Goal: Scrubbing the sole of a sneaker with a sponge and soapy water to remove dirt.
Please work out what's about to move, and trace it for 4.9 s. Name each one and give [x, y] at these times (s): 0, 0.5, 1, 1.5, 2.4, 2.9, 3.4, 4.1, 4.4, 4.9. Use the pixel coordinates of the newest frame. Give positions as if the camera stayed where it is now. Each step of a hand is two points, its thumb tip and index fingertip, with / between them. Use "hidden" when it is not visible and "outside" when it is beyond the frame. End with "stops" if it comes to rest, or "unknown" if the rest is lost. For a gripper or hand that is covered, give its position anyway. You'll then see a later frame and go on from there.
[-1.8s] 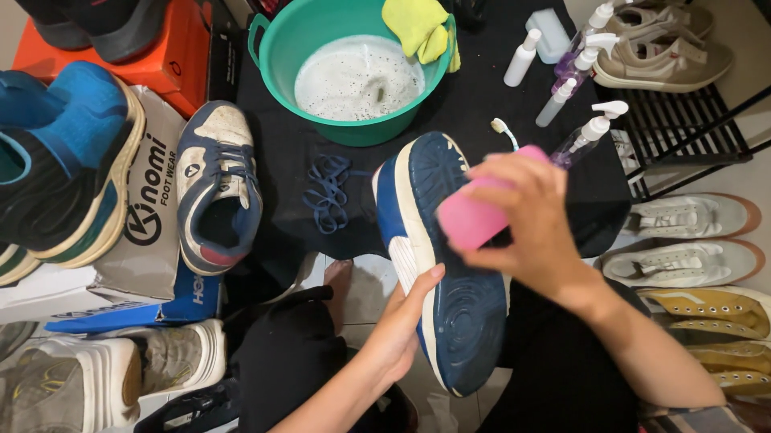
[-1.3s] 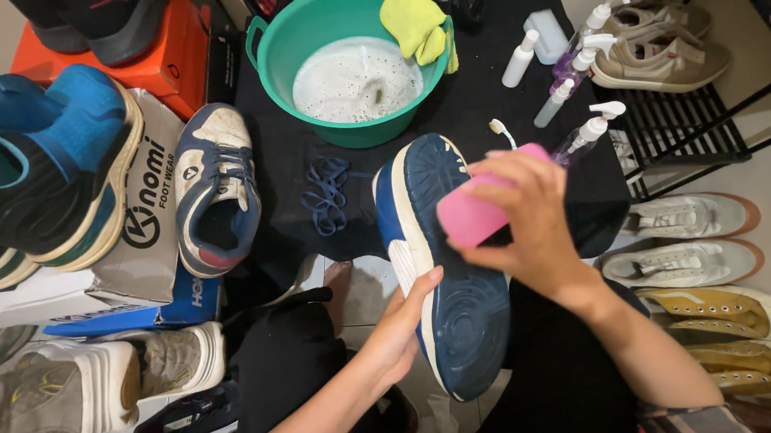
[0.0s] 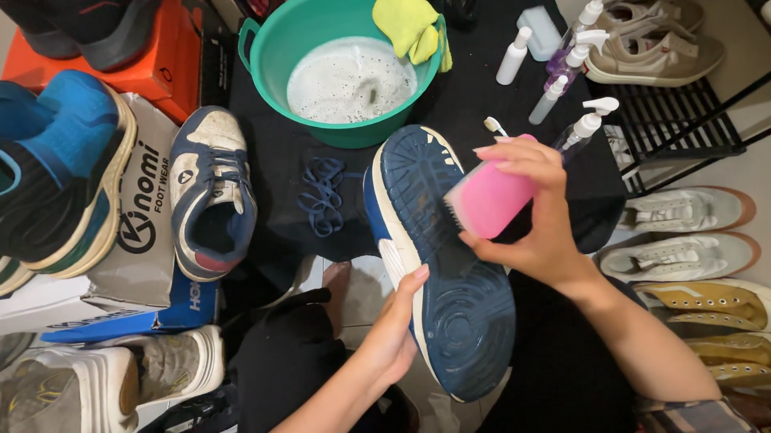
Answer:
pink scrub brush: [496, 192] [491, 195] [492, 198] [495, 195] [488, 208] [490, 206] [492, 202] [486, 211] [524, 184] [491, 212]
right hand: [465, 233]/[503, 169] [457, 238]/[502, 174] [455, 242]/[486, 182] [457, 240]/[484, 179] [455, 258]/[473, 195] [456, 251]/[470, 186] [458, 244]/[475, 184] [454, 249]/[467, 186] [496, 217]/[542, 153] [458, 255]/[476, 202]

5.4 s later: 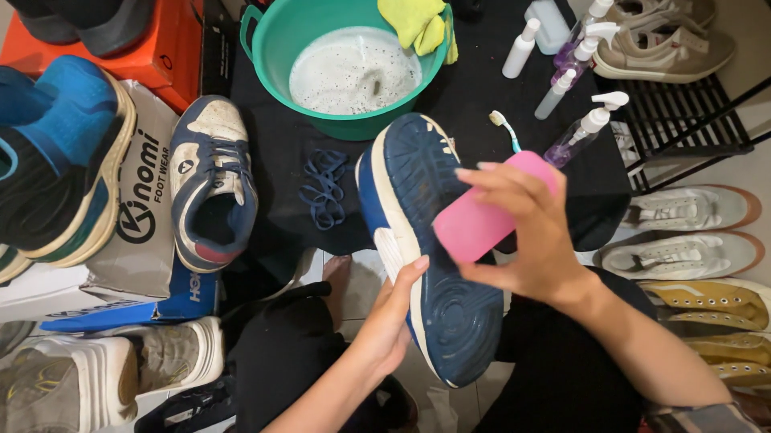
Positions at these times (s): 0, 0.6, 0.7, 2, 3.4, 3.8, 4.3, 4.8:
blue and white sneaker: [432, 248] [429, 247] [425, 247] [431, 249] [418, 249] [414, 245] [422, 249] [428, 252]
pink scrub brush: [494, 209] [493, 212] [483, 227] [505, 211] [476, 228] [471, 234] [482, 221] [495, 205]
right hand: [457, 256]/[474, 199] [454, 256]/[472, 193] [452, 267]/[467, 207] [468, 254]/[503, 188] [446, 274]/[456, 222] [442, 283]/[450, 229] [448, 263]/[463, 211] [457, 250]/[477, 198]

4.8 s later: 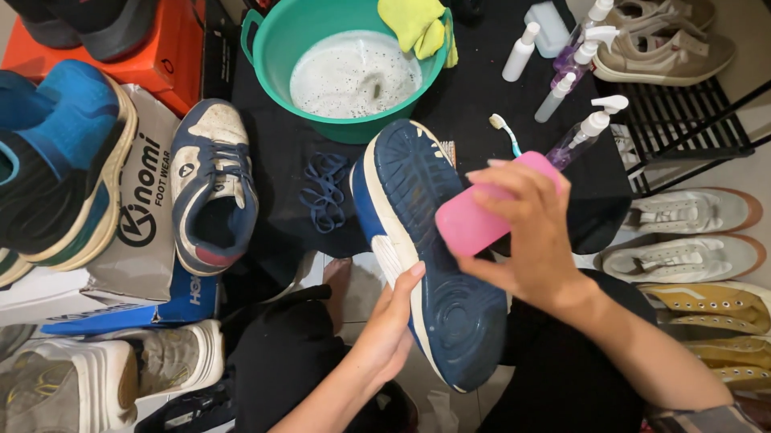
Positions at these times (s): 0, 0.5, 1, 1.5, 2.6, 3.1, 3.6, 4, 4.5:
blue and white sneaker: [429, 254] [429, 256] [424, 255] [424, 250] [425, 251] [447, 261] [450, 268] stops
pink scrub brush: [495, 207] [492, 218] [551, 177] [502, 160] [490, 177] stops
pump bottle of purple cleaner: [578, 140] [578, 140] [578, 140] [578, 140] [573, 142] [537, 212] [509, 207] stops
left hand: [417, 269]/[424, 258] [417, 274]/[422, 260] [394, 265]/[415, 256] [395, 264]/[411, 251] [393, 254]/[419, 245] [417, 258]/[434, 252] stops
right hand: [457, 251]/[478, 200] [456, 258]/[472, 212] [522, 189]/[563, 140] [491, 173]/[503, 161] [560, 138]/[589, 112] [512, 219]/[526, 183] [499, 210]/[462, 194] stops

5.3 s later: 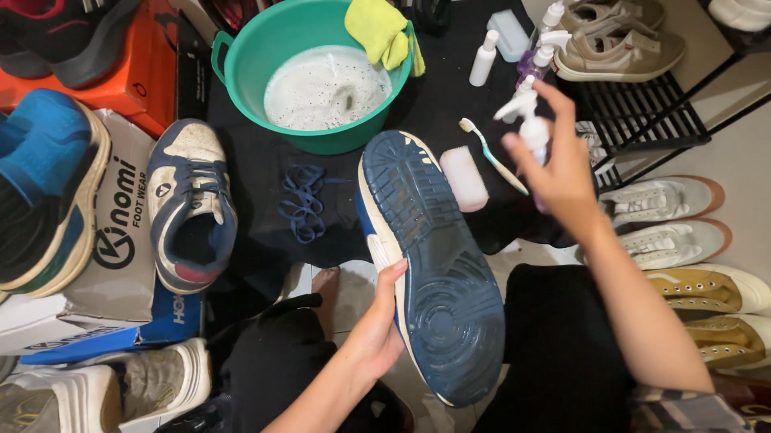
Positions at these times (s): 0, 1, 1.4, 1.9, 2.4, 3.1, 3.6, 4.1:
blue and white sneaker: [431, 262] [387, 250] [379, 257] [362, 269] [375, 258] [385, 258] [376, 251] [376, 246]
pink scrub brush: [464, 178] [464, 178] [463, 176] [437, 53] [345, 75] [345, 83] [382, 189] [382, 199]
left hand: [399, 264]/[420, 259] [354, 237]/[392, 247] [344, 244]/[384, 249] [328, 268]/[357, 262] [338, 257]/[376, 248] [345, 250]/[379, 247] [346, 250]/[376, 240] [354, 251]/[385, 243]
right hand: [513, 142]/[531, 98] [524, 132]/[563, 102] [461, 191]/[486, 160] [461, 66]/[440, 54] [352, 87]/[361, 66] [359, 98]/[361, 62] [411, 206]/[390, 165] [399, 224]/[391, 181]

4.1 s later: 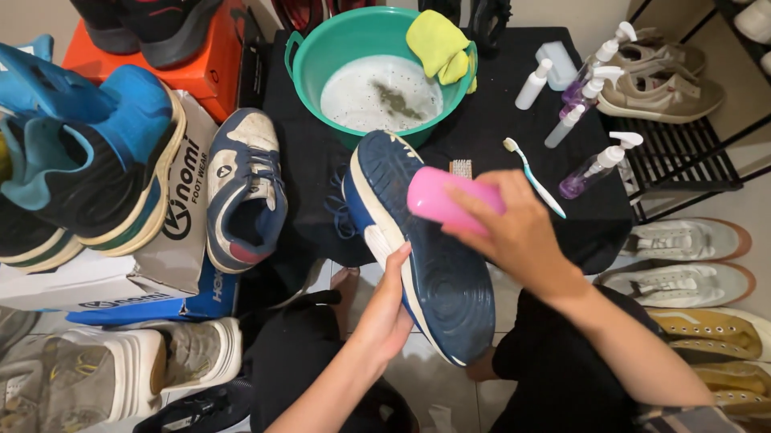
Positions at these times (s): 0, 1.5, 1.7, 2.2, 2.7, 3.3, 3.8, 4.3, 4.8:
blue and white sneaker: [422, 247] [426, 251] [428, 251] [431, 253] [434, 255] [437, 258] [440, 258] [440, 261] [444, 264]
pink scrub brush: [454, 201] [449, 226] [462, 204] [466, 201] [461, 211] [489, 191] [506, 189] [503, 187] [479, 200]
left hand: [403, 248]/[427, 246] [408, 250]/[434, 248] [408, 250]/[430, 245] [408, 252]/[429, 243] [406, 252]/[427, 247] [411, 257]/[429, 251] [412, 259]/[426, 253] [426, 272]/[437, 258] [437, 280]/[434, 266]
right hand: [450, 228]/[450, 186] [445, 253]/[444, 217] [456, 229]/[461, 194] [459, 227]/[464, 192] [458, 236]/[458, 204] [479, 219]/[484, 182] [490, 220]/[508, 177] [501, 216]/[513, 174] [472, 227]/[486, 178]

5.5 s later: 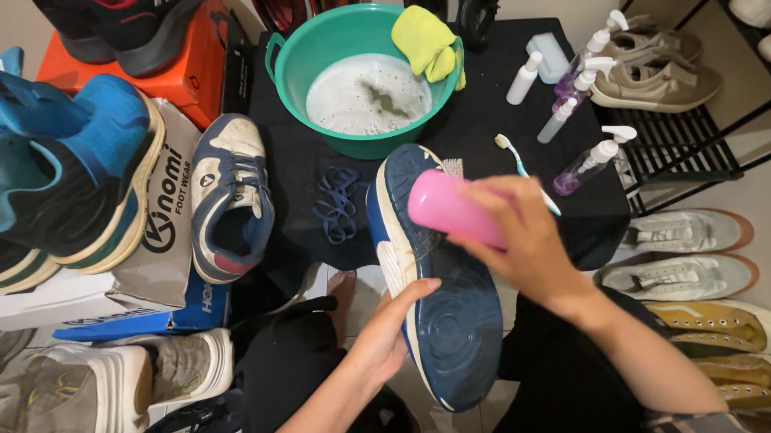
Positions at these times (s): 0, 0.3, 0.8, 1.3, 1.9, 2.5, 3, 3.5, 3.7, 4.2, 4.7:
pink scrub brush: [460, 209] [464, 205] [485, 181] [502, 182] [500, 185] [508, 183] [503, 184] [503, 182] [505, 183] [499, 185] [488, 191]
left hand: [429, 286]/[432, 270] [429, 289]/[429, 271] [434, 298]/[430, 273] [443, 307]/[433, 274] stops
right hand: [456, 236]/[466, 188] [460, 233]/[471, 183] [476, 209]/[498, 160] [485, 212]/[523, 160] [487, 212]/[512, 169] [490, 211]/[524, 164] [487, 212]/[518, 168] [487, 211]/[517, 165] [490, 210]/[520, 165] [488, 213]/[505, 170] [485, 218]/[484, 177]

